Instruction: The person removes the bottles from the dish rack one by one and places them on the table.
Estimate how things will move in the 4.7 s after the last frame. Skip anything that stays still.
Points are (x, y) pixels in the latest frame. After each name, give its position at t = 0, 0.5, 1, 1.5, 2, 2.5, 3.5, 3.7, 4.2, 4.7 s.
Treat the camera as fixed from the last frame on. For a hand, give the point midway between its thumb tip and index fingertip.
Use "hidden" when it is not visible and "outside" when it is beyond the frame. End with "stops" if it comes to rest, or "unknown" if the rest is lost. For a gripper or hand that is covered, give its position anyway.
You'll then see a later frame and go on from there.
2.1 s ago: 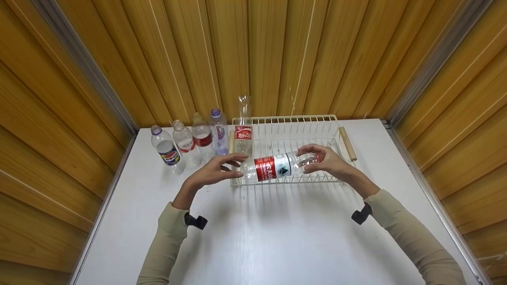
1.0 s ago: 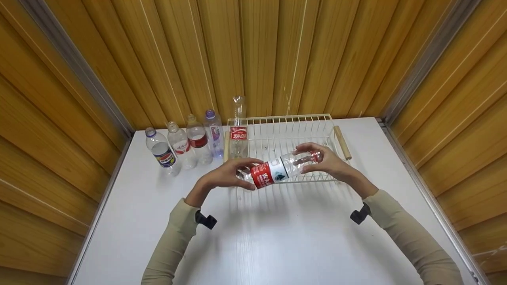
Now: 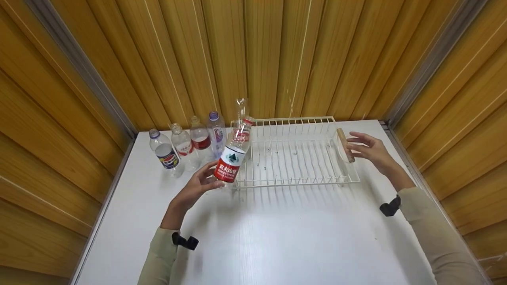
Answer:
water bottle with red and white label: (234, 154) (214, 155) (200, 158) (178, 165) (158, 172) (148, 175) (146, 163) stops
left hand: (226, 173) (218, 176) (207, 177) (188, 181) (170, 187) (157, 189) (156, 177) (156, 177) (147, 184) (176, 190)
right hand: (352, 143) (354, 150) (353, 153) stops

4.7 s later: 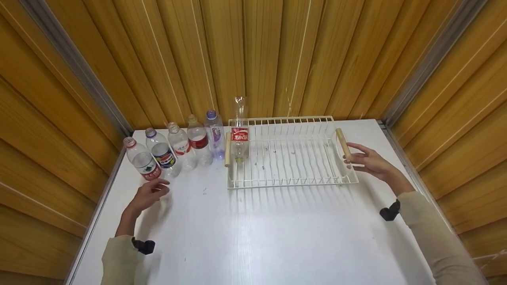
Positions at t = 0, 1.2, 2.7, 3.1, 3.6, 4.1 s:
left hand: (173, 190) (232, 167) stops
right hand: (352, 154) (356, 153) (277, 139) (256, 141) (244, 141) (242, 140)

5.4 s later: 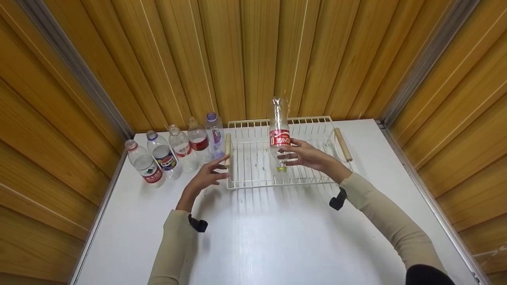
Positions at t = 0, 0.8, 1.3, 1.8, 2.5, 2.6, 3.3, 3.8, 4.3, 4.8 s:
Coca-Cola bottle with yellow neck ring: (280, 135) (269, 139) (265, 167) (265, 165) (268, 165) (268, 166) (268, 174) (254, 171) (232, 167) (212, 171)
left hand: (233, 167) (233, 167) (233, 167) (233, 167) (250, 164) (255, 168) (258, 182) (245, 181) (226, 180) (215, 186)
right hand: (286, 147) (288, 148) (291, 153) (293, 154) (297, 157) (297, 158) (298, 161) (314, 156) (333, 152) (349, 148)

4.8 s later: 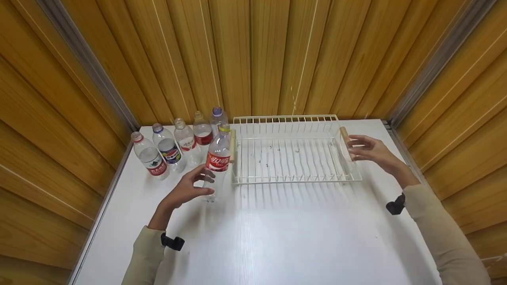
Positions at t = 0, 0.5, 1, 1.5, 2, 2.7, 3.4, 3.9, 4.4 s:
Coca-Cola bottle with yellow neck ring: (216, 165) (208, 169) (203, 168) (189, 168) (169, 172) (143, 181) (133, 173) (131, 169) (131, 169)
left hand: (219, 181) (213, 184) (210, 180) (199, 182) (181, 182) (153, 191) (142, 183) (142, 180) (141, 179)

